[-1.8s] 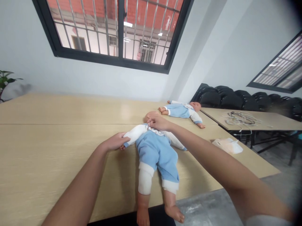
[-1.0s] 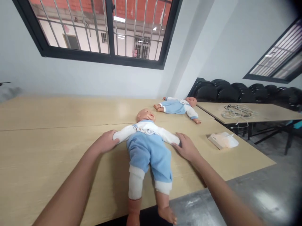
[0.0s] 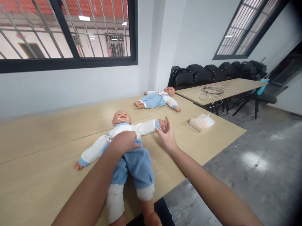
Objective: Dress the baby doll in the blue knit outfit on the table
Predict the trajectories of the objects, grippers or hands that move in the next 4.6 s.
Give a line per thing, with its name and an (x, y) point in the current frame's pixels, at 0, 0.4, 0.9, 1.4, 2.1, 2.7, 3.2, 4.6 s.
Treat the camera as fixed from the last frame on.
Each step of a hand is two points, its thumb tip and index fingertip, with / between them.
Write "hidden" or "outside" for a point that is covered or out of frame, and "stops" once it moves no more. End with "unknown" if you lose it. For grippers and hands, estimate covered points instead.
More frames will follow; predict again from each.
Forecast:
left hand: (138, 143)/(135, 141) (132, 134)/(135, 132) (130, 125)/(131, 125) (130, 125)/(128, 128) (132, 141)/(127, 135) (133, 138)/(136, 133) (123, 127)/(119, 118) (117, 114)/(112, 108)
right hand: (156, 127)/(165, 116) (141, 120)/(145, 113) (144, 122)/(146, 113) (137, 134)/(131, 132) (137, 128)/(135, 131) (141, 124)/(139, 125) unknown

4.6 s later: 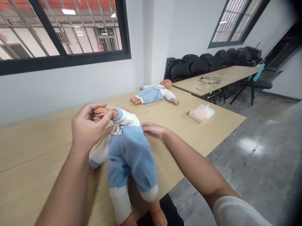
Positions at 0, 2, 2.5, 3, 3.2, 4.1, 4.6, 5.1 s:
baby doll in blue and white outfit: (127, 143) (134, 146) (133, 141) (132, 147) (133, 148) (131, 154) (132, 151) (129, 154)
left hand: (111, 112)/(106, 106) (148, 129)/(148, 121) (143, 161)/(144, 156) (118, 190)/(119, 183) (118, 190)/(121, 187) outside/(137, 215) outside/(170, 218) outside/(168, 223)

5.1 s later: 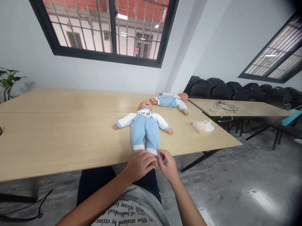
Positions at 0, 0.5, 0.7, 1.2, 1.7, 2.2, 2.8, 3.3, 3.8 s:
baby doll in blue and white outfit: (145, 126) (145, 127) (145, 127) (146, 126) (146, 126) (142, 124) (141, 121) stops
left hand: (154, 166)/(156, 162) (133, 150)/(133, 149) (134, 152)/(135, 153) (135, 157)/(133, 159) (135, 155)/(133, 160) (136, 118)/(137, 116) (125, 115)/(125, 111) (121, 112)/(120, 111) (126, 119)/(128, 121)
right hand: (160, 156)/(157, 152) (139, 166)/(136, 162) (138, 161)/(136, 157) unknown

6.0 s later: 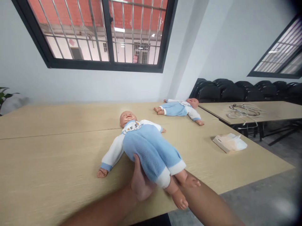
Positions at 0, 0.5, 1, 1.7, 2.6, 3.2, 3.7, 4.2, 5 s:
baby doll in blue and white outfit: (143, 143) (139, 143) (139, 138) (110, 130) (96, 125) (84, 118) (50, 112) (42, 111) (56, 111)
left hand: (136, 151)/(157, 150) (131, 147)/(153, 150) (138, 140)/(152, 150) (95, 127)/(93, 131) (101, 119)/(101, 114) (100, 118)/(98, 109) (73, 110)/(67, 103) (70, 109)/(61, 105) (124, 127)/(124, 126)

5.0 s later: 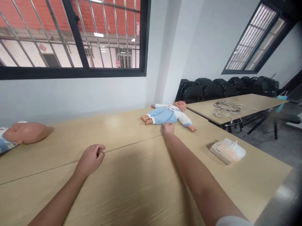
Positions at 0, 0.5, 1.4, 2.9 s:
baby doll in blue and white outfit: (167, 115) (167, 114) (154, 138) (128, 181)
left hand: (101, 151)/(103, 149) (102, 150)/(103, 150) (93, 152)/(96, 150) outside/(145, 201)
right hand: (165, 122)/(169, 122) (166, 115)/(168, 118) (155, 144)/(158, 146) (166, 191)/(162, 181)

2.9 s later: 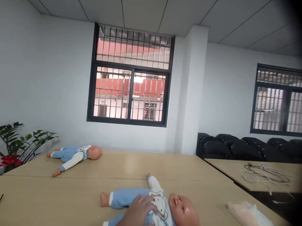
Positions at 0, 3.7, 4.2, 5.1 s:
baby doll in blue and white outfit: (145, 206) (148, 220) (146, 212) (152, 205)
left hand: outside/(157, 214) (150, 185)/(148, 181) (138, 177)/(136, 173) (133, 225)/(137, 210)
right hand: (170, 197)/(168, 194) (153, 194)/(150, 192) unknown

